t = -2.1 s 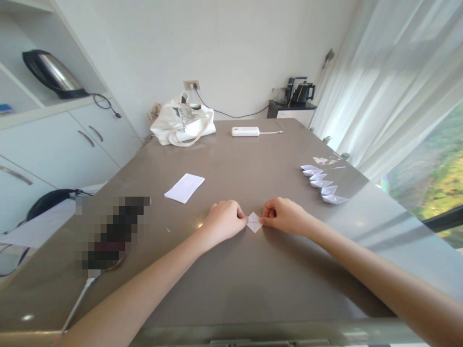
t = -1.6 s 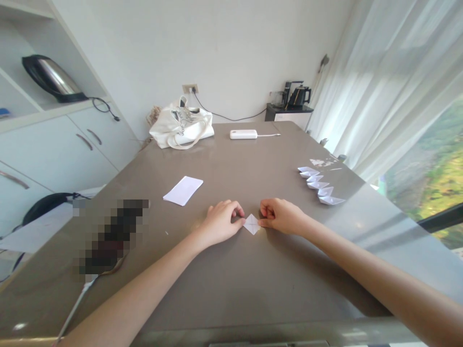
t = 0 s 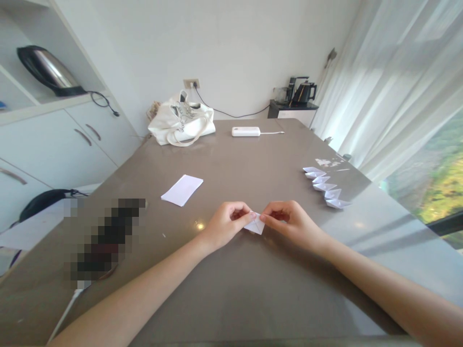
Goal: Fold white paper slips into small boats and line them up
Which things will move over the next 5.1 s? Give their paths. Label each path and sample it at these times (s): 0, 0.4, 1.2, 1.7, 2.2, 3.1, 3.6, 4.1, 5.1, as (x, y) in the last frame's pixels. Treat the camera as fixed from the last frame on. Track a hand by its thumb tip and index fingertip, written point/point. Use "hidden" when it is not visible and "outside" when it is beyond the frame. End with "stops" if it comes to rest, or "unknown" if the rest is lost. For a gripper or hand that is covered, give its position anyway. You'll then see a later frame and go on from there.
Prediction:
folded white paper boat: (255, 224) (257, 221) (257, 224) (257, 222) (259, 222) (258, 221) (259, 221) (263, 221) (262, 218)
left hand: (259, 213)/(256, 222) (261, 219)/(254, 228) (255, 223)/(253, 230) (253, 221)/(244, 226) (259, 222)/(261, 225) (238, 222)/(253, 227) (250, 228)/(255, 227) (255, 223)/(256, 227) (267, 221)/(262, 219)
right hand: (259, 217)/(262, 225) (261, 218)/(260, 223) (266, 224)/(264, 233) (264, 222)/(263, 227) (262, 223)/(265, 223) (287, 221)/(265, 229) (278, 227)/(271, 232) (265, 222)/(263, 222) (265, 217)/(262, 211)

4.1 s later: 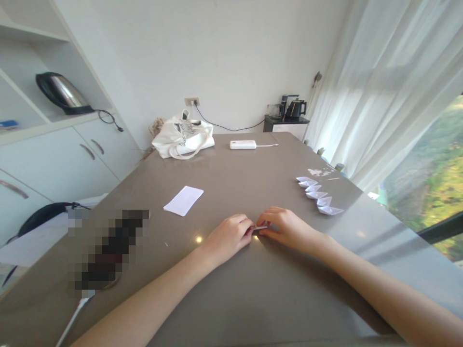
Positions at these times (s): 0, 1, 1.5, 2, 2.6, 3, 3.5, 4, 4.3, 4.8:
folded white paper boat: (259, 228) (258, 225) (255, 224) (261, 222) (250, 218) (256, 216) (256, 218) (257, 231) stops
left hand: (252, 231)/(253, 234) (262, 227)/(258, 226) (261, 225)/(255, 220) (261, 228)/(261, 216) (253, 217)/(253, 220) (259, 220)/(258, 223) (259, 221)/(254, 226) (259, 227)/(257, 234) (257, 224)/(257, 232) (259, 224)/(257, 229)
right hand: (261, 229)/(259, 230) (260, 223)/(258, 218) (258, 222)/(255, 220) (260, 223)/(260, 216) (256, 223)/(252, 225) (258, 220)/(261, 228) (257, 224)/(266, 233) (259, 225)/(257, 229) stops

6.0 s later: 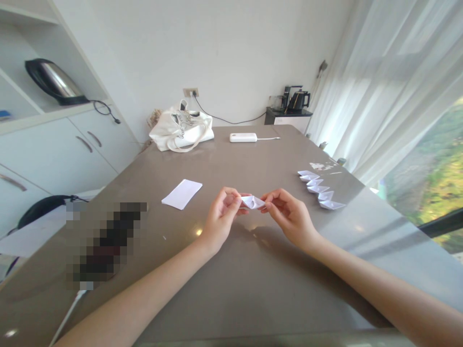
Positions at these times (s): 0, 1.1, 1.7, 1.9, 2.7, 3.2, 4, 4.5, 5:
folded white paper boat: (252, 202) (254, 212) (251, 219) (252, 220) (251, 214) (252, 214) (254, 215) (251, 214) (252, 209)
left hand: (243, 197)/(240, 199) (256, 220)/(255, 217) (255, 215)/(252, 214) (255, 215)/(251, 215) (258, 219)/(257, 212) (257, 219)/(253, 217) (254, 216)/(254, 219) (259, 217)/(253, 218) (256, 213)/(248, 212)
right hand: (267, 205)/(267, 207) (260, 218)/(259, 212) (257, 222)/(252, 212) (260, 224)/(252, 214) (255, 218)/(255, 209) (257, 215)/(256, 210) (256, 218)/(254, 214) (261, 209)/(260, 212) (260, 212)/(257, 206)

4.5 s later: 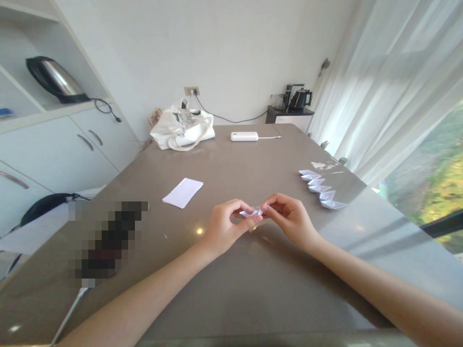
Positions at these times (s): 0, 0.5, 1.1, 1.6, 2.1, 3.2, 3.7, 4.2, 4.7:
left hand: (260, 216)/(255, 217) (257, 212)/(250, 211) (257, 212)/(252, 203) (256, 212)/(254, 215) (258, 212)/(256, 223) (258, 217)/(259, 219) (260, 223)/(257, 218) (263, 227)/(256, 219) (256, 213)/(255, 217)
right hand: (262, 208)/(262, 211) (261, 212)/(259, 205) (261, 212)/(260, 214) (260, 213)/(257, 214) (261, 210)/(260, 219) (261, 215)/(257, 211) stops

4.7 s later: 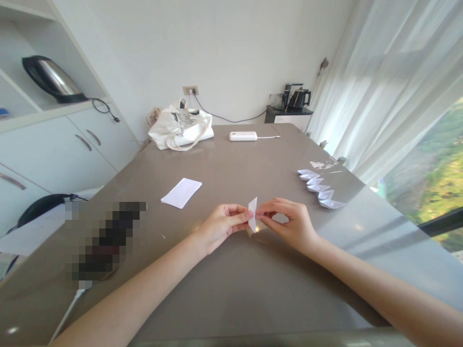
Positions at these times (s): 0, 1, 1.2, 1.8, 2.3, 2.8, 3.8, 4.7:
folded white paper boat: (252, 214) (254, 214) (254, 214) (251, 218) (252, 219) (252, 218) (252, 221) (296, 171)
left hand: (254, 213)/(253, 217) (257, 210)/(263, 217) (257, 212)/(261, 218) (262, 225)/(258, 222) (256, 219)/(258, 222) (258, 219)/(258, 222) (254, 216)/(252, 218) (250, 216)/(249, 219)
right hand: (260, 217)/(256, 216) (260, 217)/(255, 211) (259, 217)/(256, 215) (259, 220)/(256, 223) (256, 219)/(252, 215) (259, 218)/(256, 218) (261, 212)/(260, 216) (306, 167)/(305, 169)

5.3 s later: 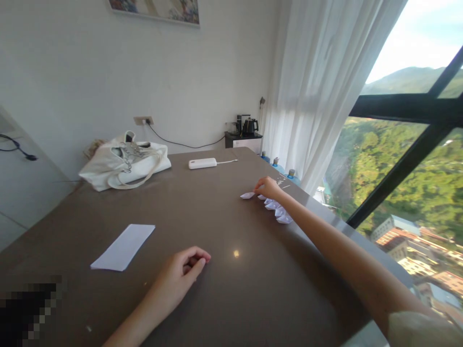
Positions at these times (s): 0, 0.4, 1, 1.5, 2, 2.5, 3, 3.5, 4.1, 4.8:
white paper slip: hidden hidden (137, 237) (139, 234) (146, 226) (213, 251) (212, 249) (210, 254) (208, 255) (205, 262)
left hand: (209, 259)/(210, 263) (207, 257)/(209, 261) (152, 241)/(133, 232) (143, 244)/(139, 246) (140, 228)/(140, 229) (194, 257)/(202, 262) (204, 250)/(203, 254) (195, 249)/(202, 245) (201, 251)/(202, 245) (200, 249)/(207, 250)
right hand: (255, 191)/(255, 191) (255, 186)/(253, 187) (205, 291)/(195, 286) (207, 292)/(192, 288) (205, 284)/(195, 277) (212, 250)/(206, 243) (212, 244)/(210, 242) (218, 242)/(214, 245) (214, 248)/(212, 251) (212, 256)/(209, 259)

